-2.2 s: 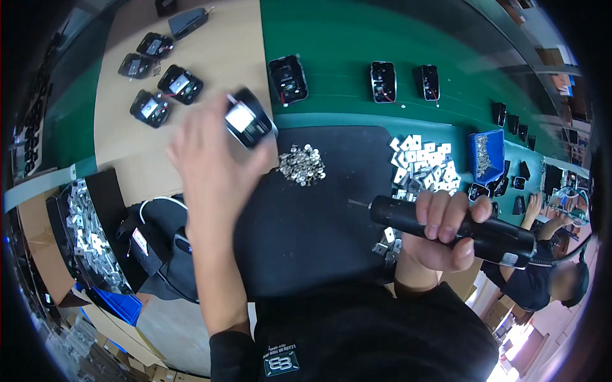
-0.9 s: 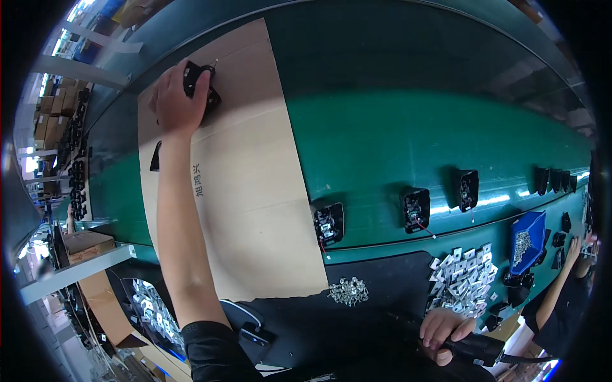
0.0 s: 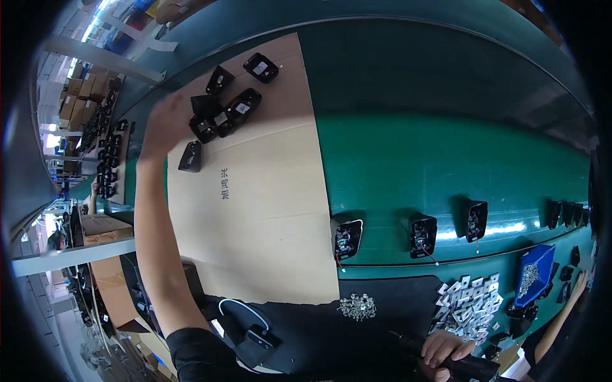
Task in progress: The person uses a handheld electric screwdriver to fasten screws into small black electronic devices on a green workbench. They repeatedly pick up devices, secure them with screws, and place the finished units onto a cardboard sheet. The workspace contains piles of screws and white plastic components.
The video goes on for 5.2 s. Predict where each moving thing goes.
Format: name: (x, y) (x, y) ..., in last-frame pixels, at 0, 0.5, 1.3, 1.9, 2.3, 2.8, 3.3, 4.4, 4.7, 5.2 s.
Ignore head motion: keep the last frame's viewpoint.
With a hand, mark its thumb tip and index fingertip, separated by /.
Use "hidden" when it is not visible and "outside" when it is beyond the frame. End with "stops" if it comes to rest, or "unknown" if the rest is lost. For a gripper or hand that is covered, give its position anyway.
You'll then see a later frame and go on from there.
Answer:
black electric screwdriver: (453, 362) (454, 360) (455, 359) (453, 355) (454, 354) (453, 354) (454, 358) (477, 381) (492, 381) (482, 363)
black wedge-shaped device: (191, 157) (171, 133) (197, 100) hidden hidden hidden hidden hidden hidden hidden
left hand: (190, 118)/(185, 100) (184, 135)/(168, 129) (186, 102)/(191, 96) (199, 87)/(199, 72) (225, 71)/(206, 64) (255, 78)/(257, 47) (243, 99)/(241, 78) (393, 331)/(392, 326) (436, 304)/(448, 292) (446, 301)/(447, 293)
right hand: (435, 374)/(459, 355) (434, 375)/(459, 354) (437, 375)/(460, 353) (436, 372)/(459, 351) (437, 373)/(458, 351) (437, 372)/(458, 351) (430, 371)/(455, 351) outside/(495, 372) outside/(513, 371) (492, 380)/(511, 357)

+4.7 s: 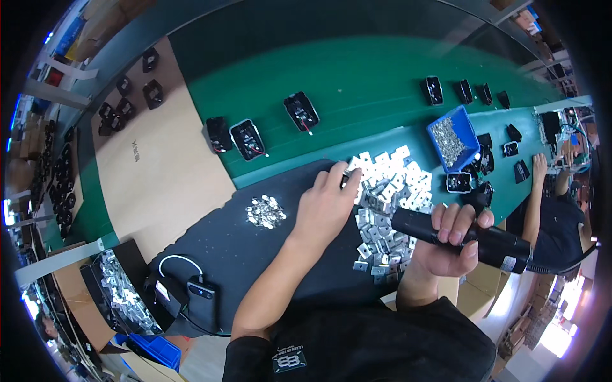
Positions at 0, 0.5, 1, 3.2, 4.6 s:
black electric screwdriver: (461, 239) (432, 224) (431, 224) (271, 189) (321, 276)
black device with red wire: (218, 135) (218, 135) (218, 135) (242, 248) (236, 252)
small square metal plate: hidden (347, 174) (215, 118) (230, 250) (230, 253)
left hand: (350, 195)/(355, 177) (362, 191)/(356, 180) (216, 133)/(210, 131) (253, 249)/(238, 227) (262, 298)/(261, 273)
right hand: (474, 251)/(484, 219) (459, 236)/(467, 204) (442, 235)/(446, 210) (257, 190)/(270, 148) (388, 314)/(374, 244)

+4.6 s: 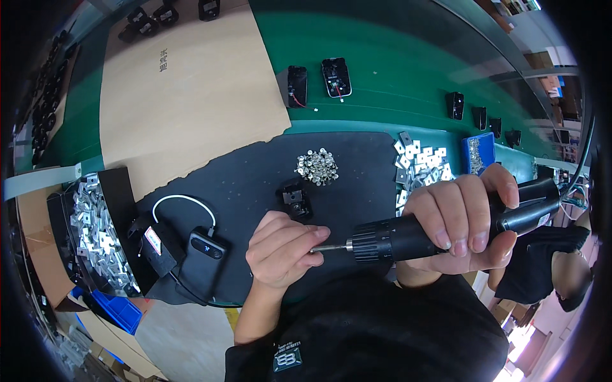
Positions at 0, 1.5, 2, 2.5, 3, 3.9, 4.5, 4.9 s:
black electric screwdriver: (451, 225) (424, 200) (401, 201) (394, 218) (389, 176) (396, 189) (442, 190) (478, 194)
black device with red wire: (295, 200) (295, 200) (297, 211) (303, 210) (303, 207) (306, 204) (299, 200) (173, 80)
small square metal plate: (295, 197) (295, 197) (297, 202) hidden hidden hidden (296, 191) (174, 77)
left hand: (328, 260)/(319, 230) (313, 245)/(284, 194) (308, 225)/(296, 182) (314, 220)/(301, 180) (316, 220)/(302, 177) (315, 219)/(306, 176) (301, 207)/(292, 163) (348, 187)/(350, 168)
right hand: (517, 248)/(519, 193) (468, 221)/(466, 170) (370, 221)/(393, 178) (340, 238)/(370, 205) (370, 199)/(386, 151) (366, 217)/(388, 179) (457, 204)/(463, 166) (479, 197)/(490, 172)

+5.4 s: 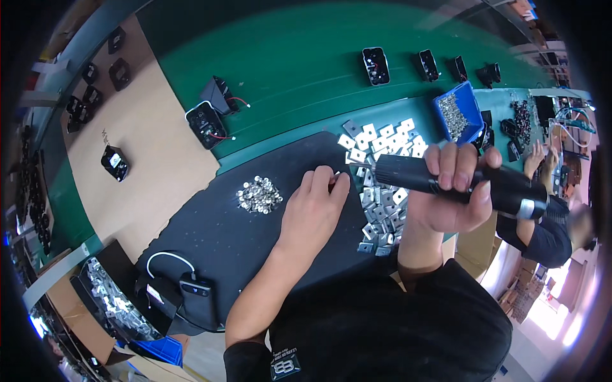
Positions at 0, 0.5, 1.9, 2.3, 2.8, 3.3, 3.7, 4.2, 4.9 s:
black electric screwdriver: (461, 183) (358, 145) (415, 175) (401, 207) (380, 278) (359, 273) (349, 274) (315, 271) (307, 274)
black device with red wire: (207, 124) (207, 124) (199, 140) (247, 256) (238, 254) (238, 254) (238, 254) (258, 253) (257, 245)
small square metal plate: (336, 177) (316, 241) (200, 134) (251, 247) hidden hidden hidden (260, 239) (260, 238)
left hand: (344, 195)/(343, 182) (321, 244)/(311, 239) (196, 141)/(183, 128) (259, 254)/(235, 237) (289, 260)/(278, 253) (273, 262)/(267, 253) (280, 265)/(263, 247) (281, 257)/(243, 225) (277, 252)/(248, 220)
right hand: (486, 193)/(497, 148) (315, 150)/(327, 101) (430, 194)/(428, 150) (438, 225)/(435, 174) (418, 310)/(426, 262) (403, 308)/(405, 259) (391, 307)/(390, 262) (312, 295)/(323, 252) (295, 292)/(297, 269)

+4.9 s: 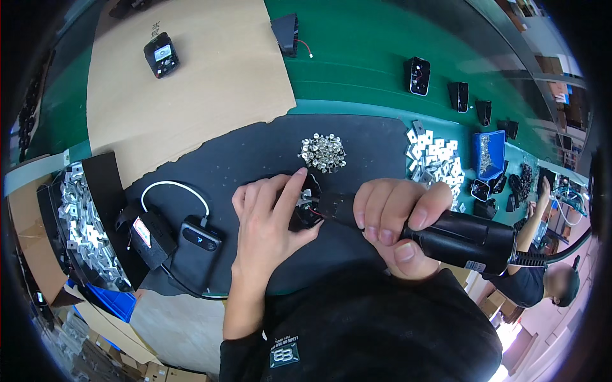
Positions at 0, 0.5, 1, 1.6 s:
black electric screwdriver: (421, 229) (415, 220) (482, 175) (469, 164)
black device with red wire: (304, 203) (304, 209) (213, 84) (193, 43)
left hand: (312, 220)/(304, 174) (312, 218)/(308, 176) (238, 134)/(192, 62) (291, 55)/(306, 7)
right hand: (387, 253)/(421, 220) (367, 246)/(403, 216) (481, 179)/(492, 138) (470, 162)/(485, 132)

